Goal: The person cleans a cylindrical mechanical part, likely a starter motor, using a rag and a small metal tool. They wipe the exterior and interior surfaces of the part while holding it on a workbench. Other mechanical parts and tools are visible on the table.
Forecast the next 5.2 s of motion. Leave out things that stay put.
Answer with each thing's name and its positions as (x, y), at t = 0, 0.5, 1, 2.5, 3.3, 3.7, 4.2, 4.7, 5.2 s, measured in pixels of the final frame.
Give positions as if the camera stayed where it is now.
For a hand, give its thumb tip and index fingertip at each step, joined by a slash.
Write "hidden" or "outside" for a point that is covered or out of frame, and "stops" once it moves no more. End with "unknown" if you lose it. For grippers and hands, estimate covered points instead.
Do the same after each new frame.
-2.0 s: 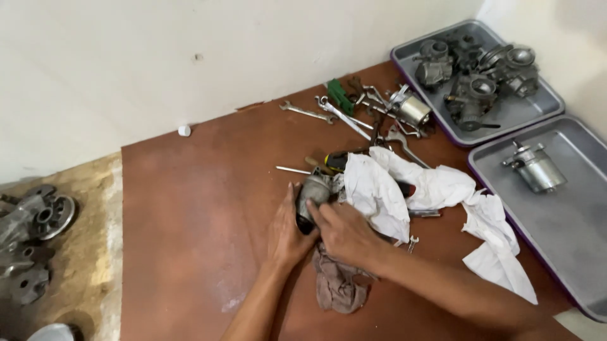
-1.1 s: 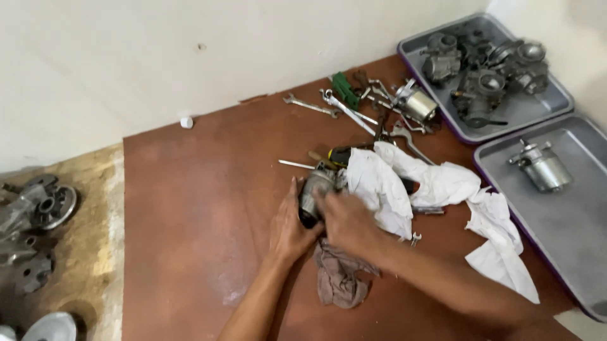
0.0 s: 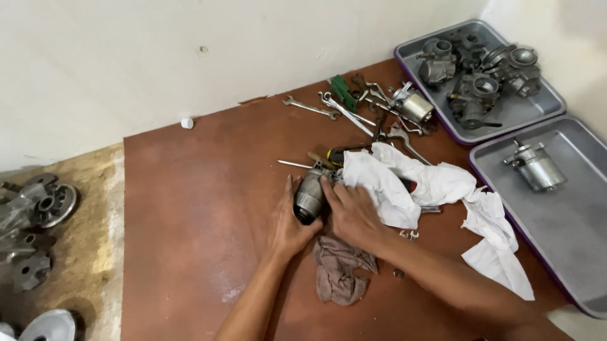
grey starter motor with black end cap: (310, 194) (311, 195) (313, 194) (315, 193) (316, 195) (325, 193) stops
left hand: (319, 222)/(289, 175) (320, 222)/(290, 175) (320, 223)/(291, 177) (323, 219)/(294, 175) (322, 223)/(297, 176) (324, 225)/(306, 179) (337, 224)/(300, 175) (335, 223)/(301, 173) (334, 224)/(305, 179)
right hand: (335, 200)/(321, 174) (335, 213)/(326, 179) (333, 226)/(321, 188) (329, 228)/(315, 194) (338, 212)/(324, 171) (334, 218)/(320, 184) (339, 218)/(326, 190) (352, 203)/(341, 177) (346, 204)/(331, 183)

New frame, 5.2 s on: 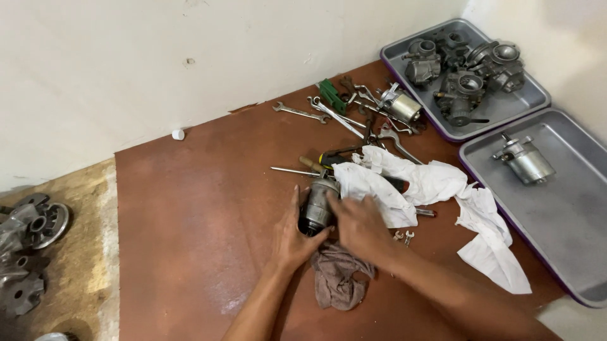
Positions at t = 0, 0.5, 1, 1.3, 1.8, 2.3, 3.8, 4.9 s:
right hand: (340, 211)/(324, 191) (336, 218)/(321, 190) (335, 225)/(320, 195) (337, 227)/(319, 201) (338, 226)/(322, 197) (336, 226)/(318, 200) (344, 204)/(333, 179) (329, 216)/(323, 208)

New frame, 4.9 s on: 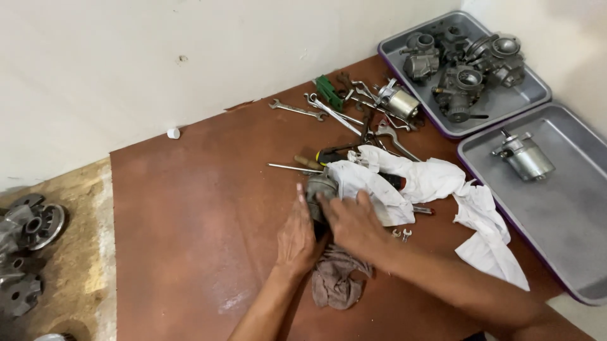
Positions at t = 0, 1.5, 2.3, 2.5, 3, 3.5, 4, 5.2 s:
right hand: (327, 214)/(320, 206) (337, 220)/(321, 197) (337, 219)/(319, 198) (334, 219)/(319, 190) (338, 198)/(325, 171) (335, 194)/(324, 170) (334, 193)/(319, 167) (350, 223)/(326, 190)

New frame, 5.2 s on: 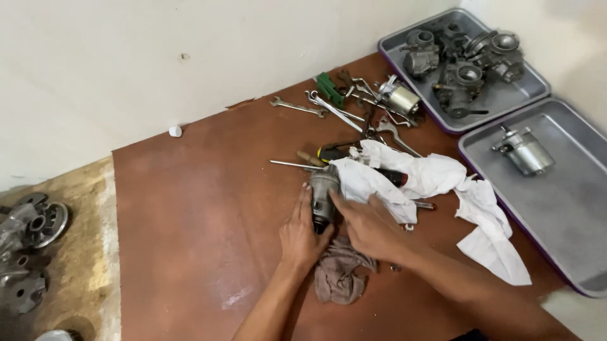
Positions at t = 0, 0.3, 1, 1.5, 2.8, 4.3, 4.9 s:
grey starter motor with black end cap: (323, 197) (318, 199) (318, 197) (316, 197) (312, 195) (305, 200) (297, 185)
brown rag: (342, 270) (342, 270) (342, 270) (342, 270) (342, 270) (323, 177) (364, 137)
white cloth sheet: (376, 189) (358, 188) (435, 183) (448, 194) (441, 185) stops
crumpled dirty tissue: hidden hidden (370, 187) (371, 165) (360, 151) stops
left hand: (330, 228)/(309, 186) (332, 225)/(300, 187) (328, 222)/(298, 191) (333, 221)/(302, 190) (327, 218)/(293, 184) (326, 221)/(307, 201) (300, 199)/(288, 202)
right hand: (354, 219)/(329, 186) (365, 203)/(359, 169) (420, 199)/(413, 158) (404, 161)/(395, 150) (343, 260)/(341, 232) (307, 196)/(298, 193) (362, 119)/(349, 114)

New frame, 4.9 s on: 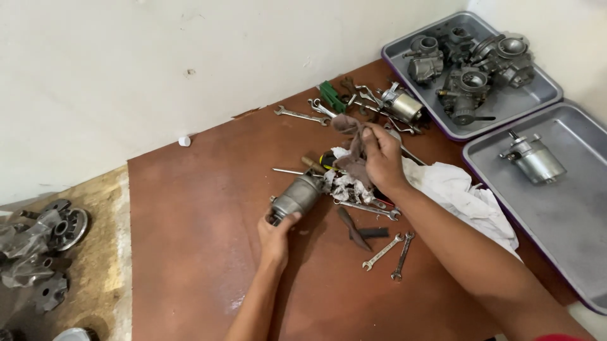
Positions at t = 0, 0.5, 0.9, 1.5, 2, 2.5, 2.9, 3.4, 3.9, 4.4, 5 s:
grey starter motor with black end cap: (297, 197) (285, 205) (290, 215) (312, 173) (321, 176) (321, 181) (318, 178) (322, 181) (308, 187) stops
brown rag: (355, 152) (302, 198) (305, 220) (325, 198) (336, 189) (347, 179) (338, 195) (343, 192) (325, 216) (319, 206) (327, 221)
left hand: (300, 211)/(289, 214) (265, 198)/(274, 206) (281, 202)/(286, 214) (314, 185)/(299, 178) (362, 211)/(322, 162) (362, 210)/(322, 168) (344, 209)/(317, 179) (345, 211)/(316, 171) (272, 182)/(292, 170) (291, 184)/(305, 180) (319, 195)/(307, 179)
right hand: (360, 131)/(347, 127) (296, 204)/(290, 187) (297, 238)/(280, 189) (302, 184)/(304, 168) (313, 163)/(326, 186) (329, 151)/(308, 170) (315, 204)/(310, 181) (317, 187)/(312, 186) (295, 205)/(298, 175) (305, 207)/(306, 163) (314, 212)/(309, 176)

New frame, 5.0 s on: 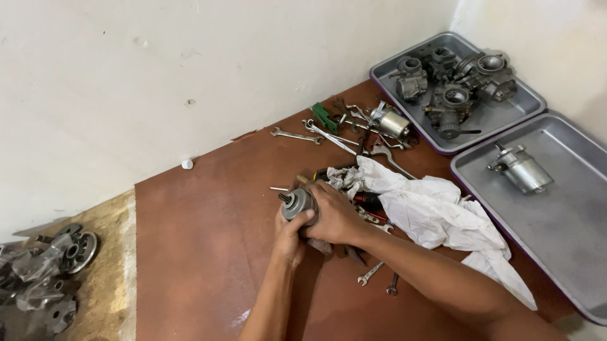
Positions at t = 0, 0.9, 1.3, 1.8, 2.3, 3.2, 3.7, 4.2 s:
grey starter motor with black end cap: (300, 207) (302, 211) (290, 211) (284, 211) (253, 231) (276, 272) (293, 280) (306, 274)
brown rag: (319, 237) (329, 237) (310, 226) (330, 196) (324, 251) stops
dark folded sandpaper strip: (354, 254) (354, 254) (354, 254) (354, 254) (357, 247) (362, 235) (371, 231) (331, 256)
left hand: (313, 211)/(301, 195) (304, 227)/(299, 194) (276, 218)/(279, 191) (265, 225)/(264, 194) (227, 242)/(236, 206) (255, 278)/(263, 243) (274, 281)/(280, 255) (296, 252)/(299, 246)
right hand: (308, 228)/(302, 192) (307, 245)/(309, 219) (293, 237)/(307, 200) (315, 192)/(319, 188) (307, 272)/(303, 220) (362, 244)/(365, 236) (361, 228)/(357, 217) (333, 250)/(326, 245)

